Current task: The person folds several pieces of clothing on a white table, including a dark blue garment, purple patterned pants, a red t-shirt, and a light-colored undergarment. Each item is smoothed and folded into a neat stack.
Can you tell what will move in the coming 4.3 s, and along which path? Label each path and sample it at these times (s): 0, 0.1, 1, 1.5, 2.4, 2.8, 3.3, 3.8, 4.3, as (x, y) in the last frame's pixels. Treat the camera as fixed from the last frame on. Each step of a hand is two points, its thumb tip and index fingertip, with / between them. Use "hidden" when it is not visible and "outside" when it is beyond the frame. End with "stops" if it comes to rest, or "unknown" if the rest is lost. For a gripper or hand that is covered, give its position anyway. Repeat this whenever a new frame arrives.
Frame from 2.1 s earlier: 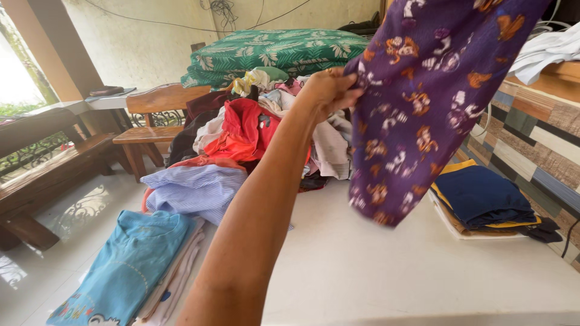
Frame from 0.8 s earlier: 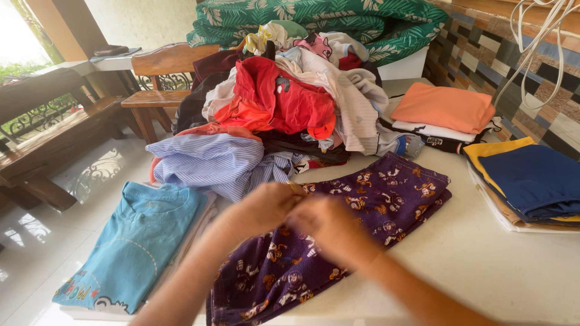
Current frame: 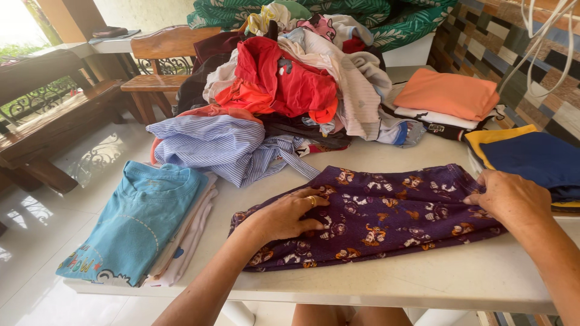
purple patterned pants: (367, 217) (368, 218) (364, 215) (364, 215) (373, 217) (381, 201) (330, 240) (318, 236) (323, 244)
left hand: (320, 227)/(325, 202) (316, 223)/(319, 202) (256, 212)/(267, 188) (337, 236)/(318, 198) (380, 258)/(369, 197) (398, 245)/(393, 214) (270, 175)/(314, 193) (284, 207)/(271, 188) (350, 216)/(338, 195)
right hand: (463, 202)/(483, 185) (459, 199)/(482, 181) (406, 180)/(400, 171) (401, 202)/(409, 177) (456, 208)/(483, 189) (479, 184)/(485, 183) (333, 200)/(331, 167) (346, 206)/(339, 193) (337, 229)/(331, 199)

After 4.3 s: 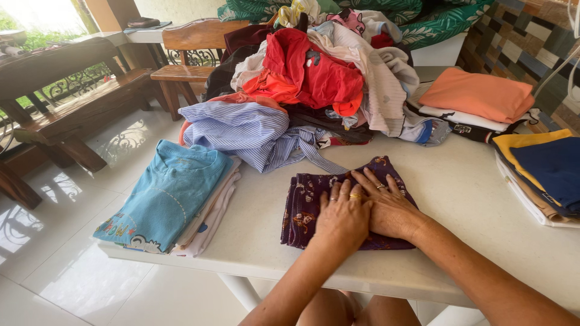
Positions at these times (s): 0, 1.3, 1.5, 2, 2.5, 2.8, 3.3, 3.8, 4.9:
purple patterned pants: (335, 204) (335, 204) (335, 204) (354, 203) (378, 203) stops
left hand: (369, 202)/(357, 182) (352, 193)/(339, 177) (343, 197)/(333, 178) (333, 186)/(322, 173) (384, 181)/(376, 166) (374, 191)/(363, 171) (372, 177)/(358, 165) (367, 192)/(357, 172) (359, 190)/(349, 170)
right hand: (355, 217)/(350, 187) (353, 197)/(352, 172) (354, 194)/(359, 170) (367, 182)/(381, 160) (382, 185)/(379, 168) (385, 195)/(397, 170) (380, 186)/(384, 175) (390, 198)/(395, 170) (395, 192)/(404, 167)

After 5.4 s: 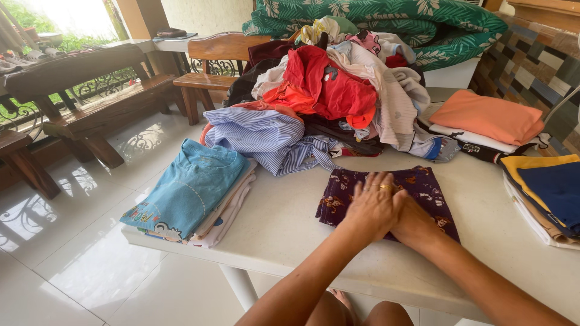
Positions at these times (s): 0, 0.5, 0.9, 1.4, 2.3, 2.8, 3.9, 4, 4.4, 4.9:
purple patterned pants: (399, 188) (399, 188) (393, 203) (451, 193) outside outside outside stops
left hand: (395, 192)/(382, 173) (374, 195)/(363, 177) (346, 199)/(327, 170) (376, 170)/(387, 136) (500, 114)/(504, 118) (543, 157)/(524, 141) (568, 175)/(550, 156) (567, 174)/(549, 155) (501, 161)/(489, 146) (365, 152)/(362, 151)
right hand: (383, 210)/(378, 190) (379, 197)/(381, 175) (385, 188)/(391, 168) (409, 187)/(400, 175) outside outside (562, 166)/(570, 153) (563, 165)/(571, 152) (506, 161)/(516, 143) (379, 127)/(382, 111)

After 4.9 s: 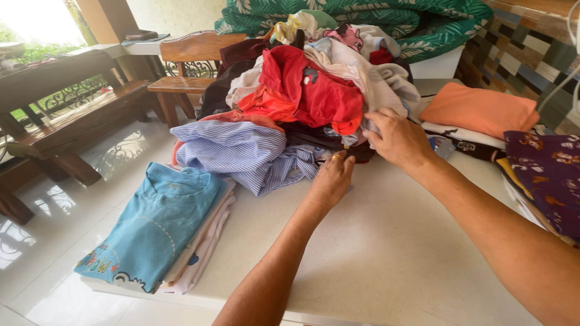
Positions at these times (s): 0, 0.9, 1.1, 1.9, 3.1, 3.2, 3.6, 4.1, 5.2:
red cartoon-print t-shirt: (313, 89) (296, 99) (295, 121) (449, 150) (416, 242) (431, 244) (426, 201) (403, 156) (426, 202)
left hand: (352, 162)/(349, 159) (282, 137)/(276, 127) (279, 144)/(261, 119) (279, 67)/(296, 48) (439, 271)/(433, 246) (401, 233)/(404, 216) (320, 179)/(330, 162) (288, 141)/(312, 135) (337, 137)/(306, 130)
right hand: (367, 136)/(368, 118) (338, 135)/(329, 131) (370, 167)/(359, 160) outside (497, 237)/(493, 232) (520, 198)/(513, 190) (550, 164)/(546, 149) outside/(565, 92) outside

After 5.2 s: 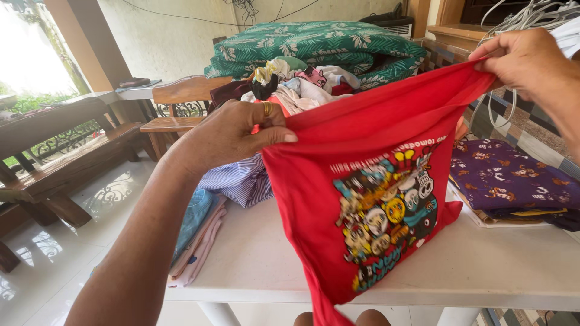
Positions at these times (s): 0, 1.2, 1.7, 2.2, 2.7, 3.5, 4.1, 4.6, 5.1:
red cartoon-print t-shirt: (372, 190) (368, 183) (349, 153) (324, 114) (377, 221) (412, 177) (378, 153) (360, 104) (357, 216)
left hand: (292, 138)/(275, 137) (263, 136)/(258, 136) (193, 102)/(205, 113) (193, 96)/(181, 77) (368, 282)/(361, 275) (300, 189)/(306, 175) (200, 95)/(201, 83) (228, 60)/(232, 60) (264, 244)/(277, 241)
right hand: (481, 62)/(474, 59) (492, 42)/(481, 42) (490, 18)/(477, 21) (454, 11)/(445, 9) (472, 175)/(464, 169) (465, 119)/(460, 114) (491, 58)/(489, 54) (517, 33)/(507, 30) (484, 225)/(470, 224)

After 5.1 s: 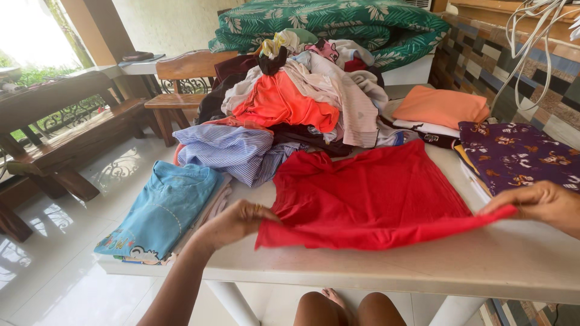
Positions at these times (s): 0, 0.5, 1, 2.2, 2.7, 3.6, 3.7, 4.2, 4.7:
red cartoon-print t-shirt: (367, 199) (364, 210) (364, 210) (364, 210) (364, 210) (364, 210) (364, 210) (364, 210) (357, 211)
left hand: (268, 228)/(281, 225) (308, 188)/(318, 186) (327, 180)/(321, 163) (309, 201)/(303, 185) (354, 218)/(351, 196) (368, 213)/(361, 192) (363, 216)/(357, 195) (306, 236)/(309, 216) (263, 287)/(281, 263)
right hand: (502, 210)/(487, 209) (425, 186)/(412, 185) (390, 176)/(390, 161) (418, 208)/(439, 191) (375, 215)/(389, 194) (375, 218)/(384, 195) (379, 222)/(390, 197) (439, 234)/(438, 208) (488, 276)/(476, 267)

